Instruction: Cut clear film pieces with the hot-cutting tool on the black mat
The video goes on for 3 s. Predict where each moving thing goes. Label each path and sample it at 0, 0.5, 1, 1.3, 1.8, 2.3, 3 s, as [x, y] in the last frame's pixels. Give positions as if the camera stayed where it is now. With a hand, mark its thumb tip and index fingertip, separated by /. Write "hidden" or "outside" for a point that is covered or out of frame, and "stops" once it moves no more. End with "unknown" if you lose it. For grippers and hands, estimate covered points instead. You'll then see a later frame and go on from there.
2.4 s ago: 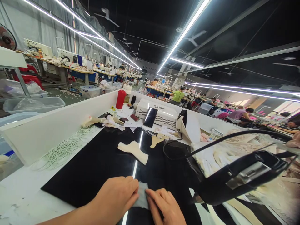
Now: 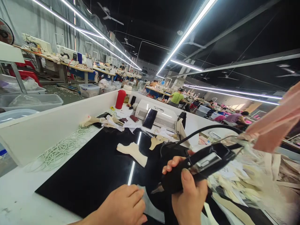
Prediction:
black hot-cutting tool: [197, 167] [185, 163] [185, 163] [181, 162] [176, 160] [213, 179] [219, 187]
left hand: [149, 212]/[141, 206] [149, 211]/[140, 206] [149, 209]/[139, 207] [149, 211]/[139, 210] [148, 212]/[140, 206] outside/[147, 208] outside/[148, 207]
right hand: [182, 164]/[188, 155] [172, 161]/[179, 154] [171, 157]/[178, 151] [168, 158]/[175, 152] [163, 156]/[171, 148] [192, 172]/[199, 167] [198, 181]/[205, 173]

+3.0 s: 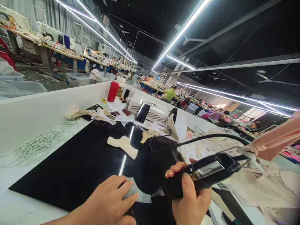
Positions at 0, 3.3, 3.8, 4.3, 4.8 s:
black hot-cutting tool: [201, 175] [152, 166] [155, 167] [148, 165] [148, 167]
clear film piece: [136, 193] [116, 194] [120, 196] hidden hidden
left hand: [136, 220]/[136, 196] [100, 196]/[106, 183] [99, 200]/[108, 194] unknown
right hand: [183, 170]/[190, 164] [135, 162]/[150, 155] [139, 159]/[151, 154] [132, 160]/[147, 154] [133, 161]/[149, 153]

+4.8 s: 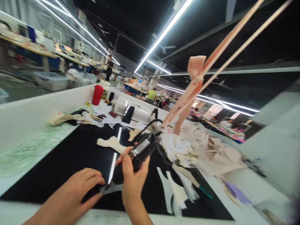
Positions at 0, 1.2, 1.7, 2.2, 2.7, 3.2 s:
black hot-cutting tool: [136, 156] [135, 156] [139, 160] [149, 158] [154, 152] [151, 153]
clear film piece: hidden [107, 193] [107, 195] [114, 191] [118, 190] [118, 190]
right hand: [124, 153]/[136, 146] [124, 152]/[133, 148] [126, 158]/[135, 153] [135, 154]/[145, 149] [142, 148]/[151, 145] [139, 149]/[147, 146]

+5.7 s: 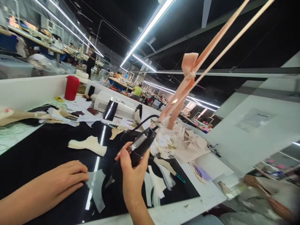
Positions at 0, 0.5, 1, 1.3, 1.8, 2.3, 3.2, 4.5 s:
black hot-cutting tool: [136, 152] [140, 152] [134, 152] [135, 152] [137, 158] [142, 165] [142, 163] [136, 159]
right hand: [124, 149]/[134, 143] [128, 146]/[137, 145] [123, 147]/[133, 143] [124, 147]/[133, 144] [124, 153]/[135, 148] [129, 162]/[139, 154] [132, 157]/[141, 153] [125, 155]/[134, 151]

